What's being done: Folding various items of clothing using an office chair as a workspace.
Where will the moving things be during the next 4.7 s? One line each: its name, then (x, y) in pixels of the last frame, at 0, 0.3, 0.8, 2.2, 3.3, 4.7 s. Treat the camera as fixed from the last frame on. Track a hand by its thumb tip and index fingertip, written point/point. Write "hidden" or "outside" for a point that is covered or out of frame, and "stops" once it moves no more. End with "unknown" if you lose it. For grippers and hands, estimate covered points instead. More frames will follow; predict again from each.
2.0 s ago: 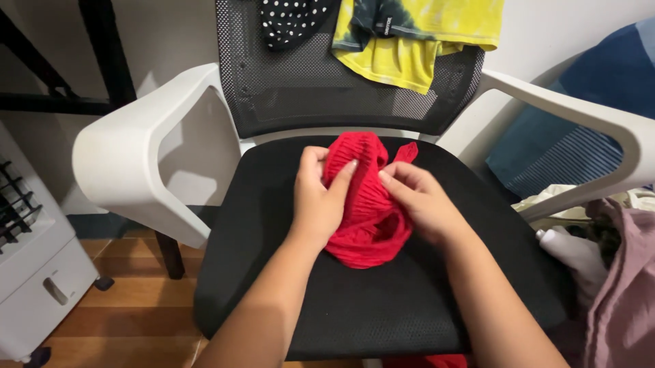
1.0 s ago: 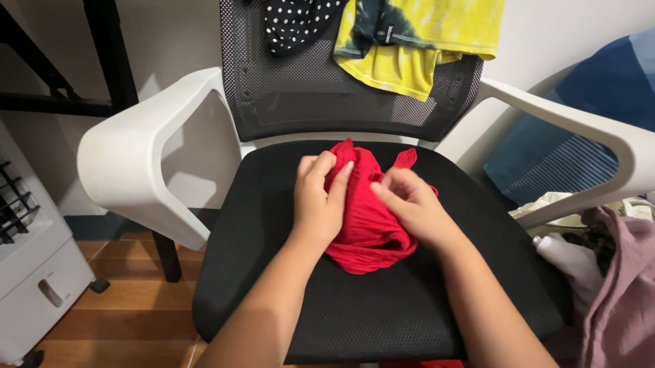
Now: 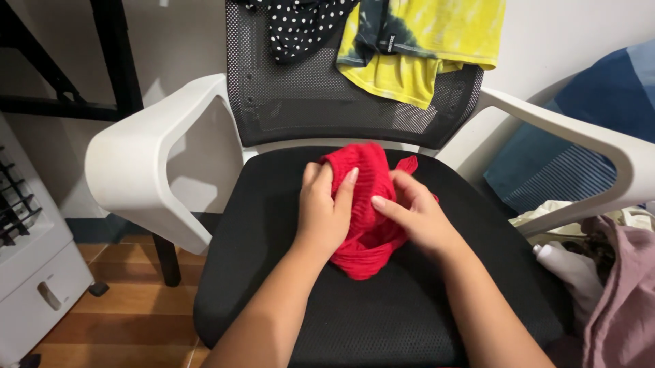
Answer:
red ribbed top with long ties: (363, 208) (367, 208) (367, 230) (369, 199) (367, 200) (370, 216)
left hand: (352, 171)/(344, 163) (358, 176)/(344, 164) (345, 165)/(342, 182) (358, 196)/(352, 183) (338, 175)/(330, 168) (371, 192)/(356, 162)
right hand: (376, 199)/(371, 182) (398, 177)/(396, 179) (384, 199)/(376, 191) (394, 191)/(404, 174) (404, 175)/(401, 174) (375, 203)/(366, 176)

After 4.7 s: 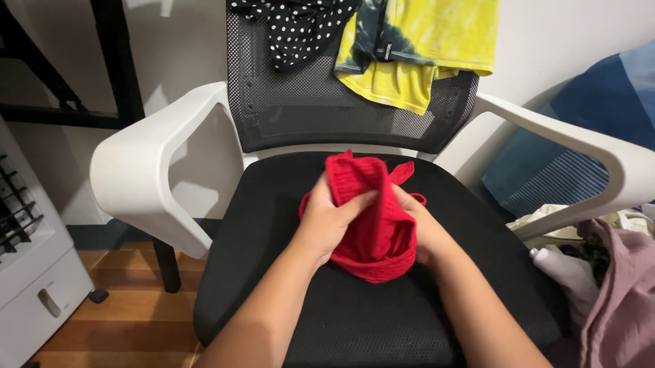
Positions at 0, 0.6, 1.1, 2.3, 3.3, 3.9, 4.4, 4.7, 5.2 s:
red ribbed top with long ties: (372, 219) (364, 211) (371, 210) (372, 195) (366, 208) (373, 207) (373, 209) (350, 180) (365, 172)
left hand: (373, 195)/(359, 165) (343, 182)/(322, 165) (332, 183)/(331, 164) (328, 175)/(342, 167) (325, 166)/(320, 175) (326, 168)/(322, 177) (356, 180)/(369, 179) (312, 155)/(328, 143) (338, 183)/(331, 153)
right hand: (378, 206)/(368, 179) (389, 183)/(388, 171) (393, 187)/(393, 172) (420, 169)/(410, 177) (392, 183)/(396, 184) (406, 179)/(411, 150) (402, 180)/(404, 164) (392, 199)/(380, 182) (429, 159)/(428, 150)

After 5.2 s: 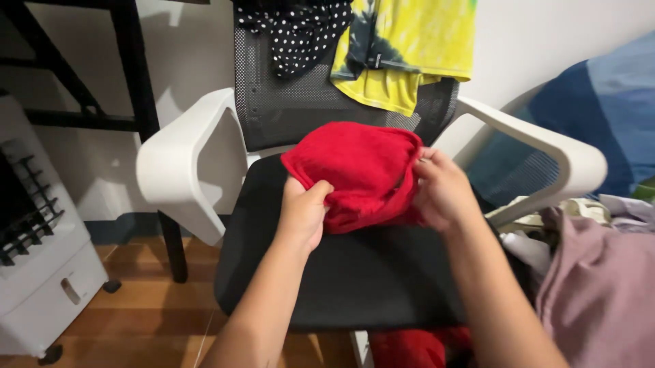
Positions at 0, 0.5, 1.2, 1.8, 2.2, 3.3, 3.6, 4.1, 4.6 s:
red ribbed top with long ties: (356, 174) (400, 175) (397, 217) (397, 162) (364, 193) (365, 186) (334, 186) (372, 138) (410, 129)
left hand: (332, 184)/(324, 156) (383, 162)/(376, 142) (290, 134)/(383, 153) (397, 198)/(371, 160) (358, 138)/(349, 131) (315, 133)/(338, 135) (298, 113)/(304, 120) (411, 164)/(305, 109) (422, 232)/(428, 215)
right hand: (415, 161)/(414, 153) (338, 125)/(310, 79) (426, 169)/(404, 166) (427, 108)/(418, 93) (403, 158)/(384, 165) (431, 141)/(416, 152) (429, 143)/(412, 180) (398, 84)/(385, 91) (438, 35)/(426, 34)

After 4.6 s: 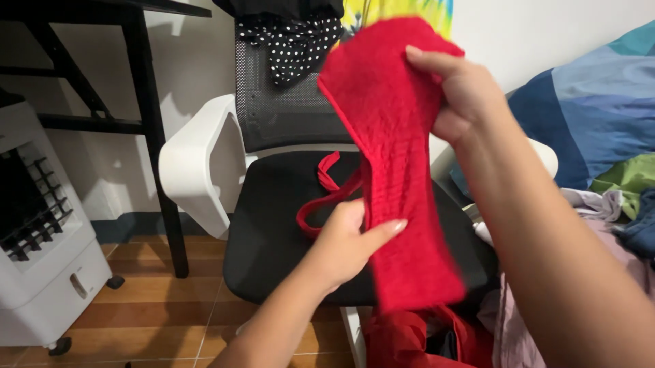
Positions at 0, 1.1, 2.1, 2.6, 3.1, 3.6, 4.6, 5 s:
red ribbed top with long ties: (391, 133) (333, 155) (334, 224) (339, 233) (349, 225) (341, 219) (305, 214) (303, 213)
left hand: (402, 225)/(408, 210) (283, 157)/(298, 154) (316, 196)/(270, 177) (322, 239)/(314, 210) (356, 262)/(332, 215) (344, 251)/(332, 216) (262, 142)/(234, 135) (253, 136)/(241, 131)
right hand: (415, 49)/(405, 47) (503, 113)/(496, 110) (349, 214)/(353, 197) (345, 224)/(349, 219) (417, 262)/(407, 226) (401, 126)/(413, 115) (314, 246)/(316, 207) (325, 255)/(308, 230)

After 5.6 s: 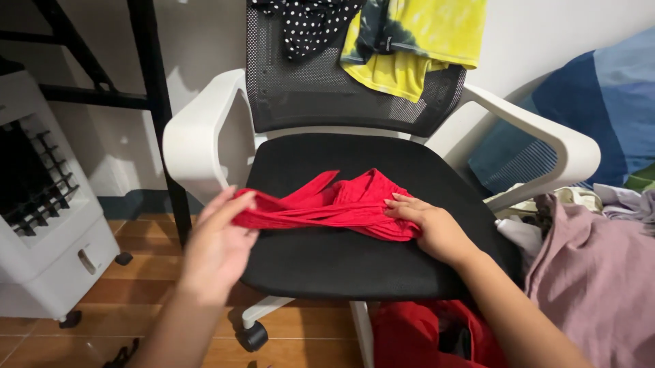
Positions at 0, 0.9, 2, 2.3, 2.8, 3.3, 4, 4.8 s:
red ribbed top with long ties: (353, 206) (381, 200) (388, 212) (390, 214) (383, 213) (385, 214) (375, 203) (384, 211)
left hand: (245, 203)/(235, 184) (353, 121)/(366, 127) (358, 231)/(364, 210) (357, 239)/(373, 201) (345, 198)/(363, 197) (373, 208)/(362, 207) (354, 179)/(346, 159) (368, 213)/(386, 193)
right hand: (420, 236)/(387, 213) (393, 147)/(375, 147) (529, 191)/(527, 189) (535, 198)/(535, 192) (532, 206)/(535, 201) (467, 179)/(472, 174) (359, 221)/(368, 198) (395, 229)/(395, 197)

